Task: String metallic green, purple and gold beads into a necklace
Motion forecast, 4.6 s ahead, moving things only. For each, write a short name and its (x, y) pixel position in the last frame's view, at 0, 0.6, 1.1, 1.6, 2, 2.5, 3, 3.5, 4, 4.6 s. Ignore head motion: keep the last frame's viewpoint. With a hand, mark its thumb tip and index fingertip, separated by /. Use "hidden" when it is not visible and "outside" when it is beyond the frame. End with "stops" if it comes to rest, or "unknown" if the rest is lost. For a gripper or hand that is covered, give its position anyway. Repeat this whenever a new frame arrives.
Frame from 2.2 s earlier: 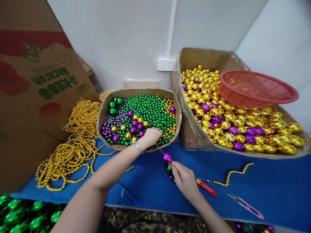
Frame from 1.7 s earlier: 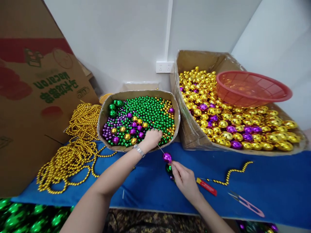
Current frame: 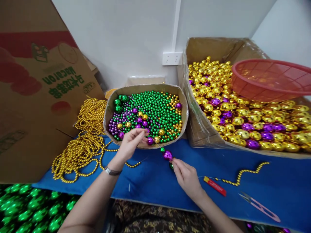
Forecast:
beaded necklace strand: (172, 165) (176, 164) (171, 164) (172, 165) (170, 164) (170, 165) (170, 165) (170, 165) (168, 171) (169, 169)
long beading needle: (162, 150) (159, 155) (159, 151) (162, 149) (158, 150) (159, 154) (160, 156) (160, 156) (162, 157) (162, 154)
small green bead: (162, 150) (158, 156) (161, 153) (163, 150) (159, 151) (158, 153) (159, 155) (159, 155) (163, 159) (164, 156)
medium gold bead: (145, 117) (145, 117) (146, 116) (144, 132) (144, 139) (151, 147) (150, 149) (151, 151) (158, 153) (158, 149)
left hand: (145, 133)/(147, 130) (154, 147)/(155, 145) (146, 118)/(146, 115) (143, 128)/(146, 124) (143, 136)/(146, 132) (151, 147)/(152, 140) (152, 150)/(152, 142) (153, 153)/(152, 144) (135, 129)/(138, 126) (126, 118)/(127, 117)

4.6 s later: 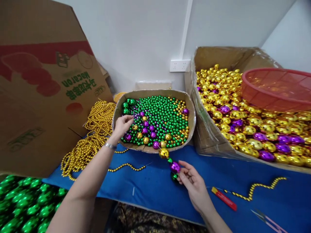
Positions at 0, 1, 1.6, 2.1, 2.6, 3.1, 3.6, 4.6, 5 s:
beaded necklace strand: (175, 175) (177, 178) (182, 179) (188, 184) (187, 183) (189, 165) stops
long beading needle: (168, 159) (161, 164) (158, 170) (159, 168) (162, 162) outside outside (230, 151) (222, 149)
small green bead: (170, 161) (163, 166) hidden hidden hidden hidden hidden (168, 162) (168, 162)
medium gold bead: (164, 153) (156, 161) (162, 173) (164, 175) (165, 176) (167, 172) (169, 169) (167, 168) (167, 168)
small purple bead: (134, 117) (151, 156) (161, 172) (165, 171) (168, 170) (171, 169) (172, 174) stops
left hand: (134, 121)/(135, 119) (151, 154)/(153, 151) (158, 169)/(159, 169) (155, 170)/(158, 170) (172, 179)/(171, 172) (171, 169)/(177, 166) (164, 174)/(174, 169) (162, 142)/(160, 140) (161, 144)/(161, 140)
right hand: (181, 171)/(179, 162) (178, 177)/(173, 168) (169, 178)/(164, 167) (164, 174)/(160, 170) (169, 171)/(165, 166) outside (303, 185)/(291, 177) (227, 174)/(222, 166) (223, 173)/(218, 166)

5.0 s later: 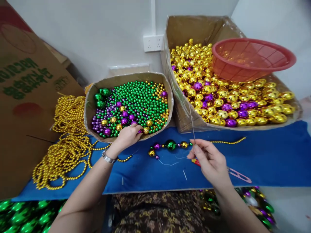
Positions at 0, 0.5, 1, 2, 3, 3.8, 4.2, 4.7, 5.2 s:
long beading needle: (192, 126) (186, 129) (152, 136) (154, 144) (167, 140) (162, 150) (163, 148) stops
large green bead: (101, 104) (98, 103) (119, 111) (144, 137) (136, 127) (148, 143) (150, 140) (152, 141) (154, 141)
left hand: (141, 132)/(141, 129) (110, 106)/(107, 102) (113, 109)/(116, 104) (145, 143)/(143, 129) (140, 130)/(137, 116) (149, 150)/(150, 131) (154, 147)/(151, 131) (156, 147)/(153, 131) (159, 149)/(156, 131)
right hand: (194, 147)/(190, 141) (188, 149)/(185, 143) (164, 149)/(159, 146) (162, 150)/(157, 147) (180, 150)/(175, 147) (173, 155)/(168, 153) (172, 154)/(168, 153) stops

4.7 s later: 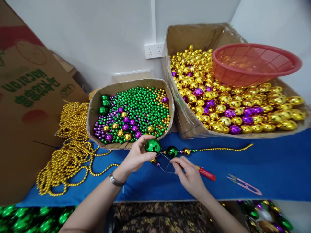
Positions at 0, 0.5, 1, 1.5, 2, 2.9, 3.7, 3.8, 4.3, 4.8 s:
long beading needle: (165, 156) (166, 157) (167, 160) (165, 159) (164, 159) (163, 160) (167, 149) (169, 148) (163, 145) (163, 154)
large green bead: (153, 148) (154, 149) (154, 151) (151, 151) (150, 151) (149, 153) (171, 155) (173, 154) (169, 151) (165, 155)
small gold bead: hidden hidden hidden hidden hidden hidden hidden hidden (152, 133) (153, 148)
left hand: (157, 155)/(154, 138) (159, 158)/(157, 138) (160, 162)/(155, 141) (154, 160)/(152, 141) (153, 159)/(152, 140) (152, 159)/(153, 142) (166, 116)/(170, 115) (167, 115)/(171, 114) (151, 132)/(154, 129) (155, 149)/(157, 143)
right hand: (175, 163)/(170, 162) (174, 163)/(170, 164) (174, 164)/(170, 164) (170, 165)/(167, 164) (171, 165)/(167, 164) (171, 167)/(167, 166) (179, 164)/(176, 165) (180, 164)/(177, 165) (178, 162)/(175, 162) (177, 166)/(172, 162)

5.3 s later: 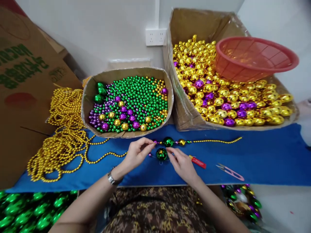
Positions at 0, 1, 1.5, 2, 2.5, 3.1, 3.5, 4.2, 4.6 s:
long beading needle: (160, 147) (166, 136) (166, 131) (159, 139) (148, 150) (150, 150) (153, 153) (155, 151) (156, 150)
large green bead: (162, 155) (166, 156) (171, 154) stops
medium purple bead: (164, 91) (163, 89) (158, 103) (140, 131) (137, 134) (136, 134) (143, 141) (144, 142) (146, 141)
left hand: (154, 144)/(155, 145) (164, 93)/(165, 88) (160, 99)/(161, 97) (137, 129)/(139, 123) (136, 132)/(137, 126) (132, 132)/(133, 129) (142, 141)/(140, 136) (145, 143)/(141, 137) (145, 142)/(142, 135)
right hand: (169, 153)/(165, 149) (171, 152)/(164, 148) (172, 149)/(166, 145) (169, 154)/(163, 146) (165, 163)/(158, 157) (165, 164)/(159, 158) (163, 163)/(158, 158) (166, 159)/(160, 155) (166, 159)/(160, 155)

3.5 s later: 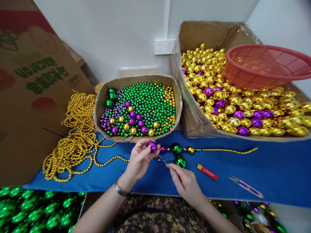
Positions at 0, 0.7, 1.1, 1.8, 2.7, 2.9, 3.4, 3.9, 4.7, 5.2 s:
long beading needle: (162, 159) (163, 157) (164, 156) (169, 146) (165, 145) (164, 147) (165, 142) (165, 144) (165, 149) (165, 151)
medium purple bead: (152, 147) (153, 148) (155, 147) (175, 154) (172, 152) (171, 154) (173, 152) (173, 153) (170, 154) (171, 157)
small green bead: hidden hidden hidden hidden (157, 133) (158, 139) (167, 145) (167, 146) (164, 148) (165, 151)
medium gold bead: (156, 125) (156, 125) (156, 125) (156, 125) (156, 125) (156, 125) (157, 124) (154, 132) (158, 143) (157, 143)
left hand: (151, 147)/(149, 141) (154, 149)/(151, 142) (154, 148)/(151, 141) (164, 118)/(168, 117) (156, 131)/(158, 129) (159, 139)/(162, 135) (156, 125)/(157, 122) (150, 129)/(155, 125) (157, 141)/(160, 135) (159, 145)/(161, 136)
right hand: (172, 170)/(166, 165) (174, 167)/(168, 162) (175, 167)/(169, 162) (182, 164)/(178, 160) (180, 162)/(175, 157) (179, 163)/(174, 158) (180, 161)/(175, 158) (181, 162)/(176, 157) (179, 163)/(174, 159) (179, 164)/(173, 161)

